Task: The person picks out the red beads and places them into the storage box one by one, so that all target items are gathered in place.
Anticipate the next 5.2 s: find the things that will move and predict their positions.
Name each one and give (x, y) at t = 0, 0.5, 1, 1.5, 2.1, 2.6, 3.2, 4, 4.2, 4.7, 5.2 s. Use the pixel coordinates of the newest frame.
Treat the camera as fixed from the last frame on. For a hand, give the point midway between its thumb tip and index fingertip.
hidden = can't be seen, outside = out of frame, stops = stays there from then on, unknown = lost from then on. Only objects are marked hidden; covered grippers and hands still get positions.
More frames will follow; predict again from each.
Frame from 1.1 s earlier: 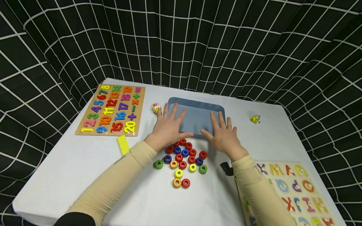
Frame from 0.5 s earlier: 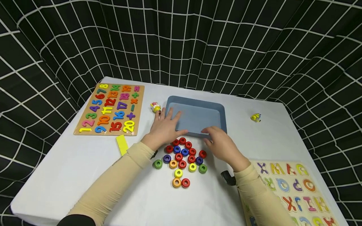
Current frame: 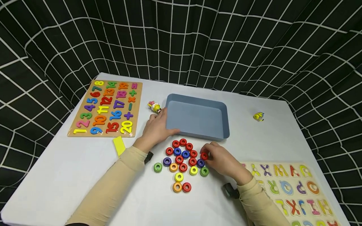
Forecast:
red ring bead: (204, 156) (186, 123) (170, 123) stops
red ring bead: (189, 147) (189, 147) (189, 147) (189, 147) (188, 148) (187, 146) (184, 128) (174, 125) stops
red ring bead: (183, 143) (183, 143) (183, 143) (183, 143) (183, 143) (183, 143) (183, 143) (183, 143) (183, 143) (182, 142) (188, 129)
right hand: (207, 158) (187, 125) (176, 120) (188, 129) (190, 147) (190, 146) (187, 129) (182, 127) (183, 137) (184, 144) (189, 131)

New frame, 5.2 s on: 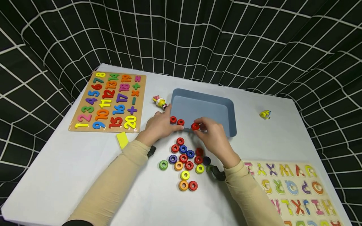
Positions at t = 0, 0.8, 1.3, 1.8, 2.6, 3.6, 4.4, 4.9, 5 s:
red ring bead: (195, 127) (187, 125) stops
red ring bead: (199, 152) (199, 152) (200, 151) (199, 149) (193, 125) stops
red ring bead: (199, 160) (199, 160) (199, 160) (199, 160) (199, 160) (198, 160) (204, 136) (204, 124) (204, 123)
right hand: (196, 129) (197, 122) (202, 149) (202, 149) (200, 124) (201, 160) (206, 138) (207, 124) (208, 124)

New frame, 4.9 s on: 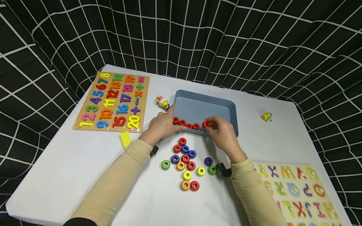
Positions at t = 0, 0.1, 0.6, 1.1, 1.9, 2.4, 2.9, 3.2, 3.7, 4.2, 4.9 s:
red ring bead: (182, 141) (182, 141) (182, 141) (182, 141) (200, 131) (217, 126) (213, 129) stops
red ring bead: (177, 149) (177, 149) (177, 149) (177, 149) (177, 149) (177, 149) (177, 149) (177, 149) (175, 148) (191, 135) (222, 130)
right hand: (210, 125) (210, 124) (210, 126) (189, 140) (203, 133) (220, 127) (220, 126) (207, 129) (178, 150) (193, 137) (227, 126)

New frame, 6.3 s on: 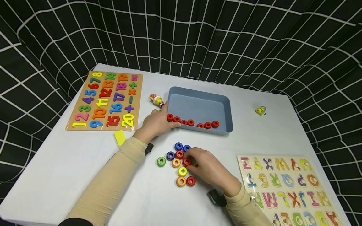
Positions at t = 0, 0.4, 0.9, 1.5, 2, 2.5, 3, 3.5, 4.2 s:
red ring bead: (187, 161) (204, 125) (201, 116) (200, 119) stops
red ring bead: (191, 181) (191, 181) (191, 181) (191, 181) (190, 180) (198, 168) (198, 120) (188, 115) (184, 114)
right hand: (189, 162) (205, 127) (204, 116) (206, 127) (190, 179) (197, 170) (200, 121) (195, 111) (182, 146)

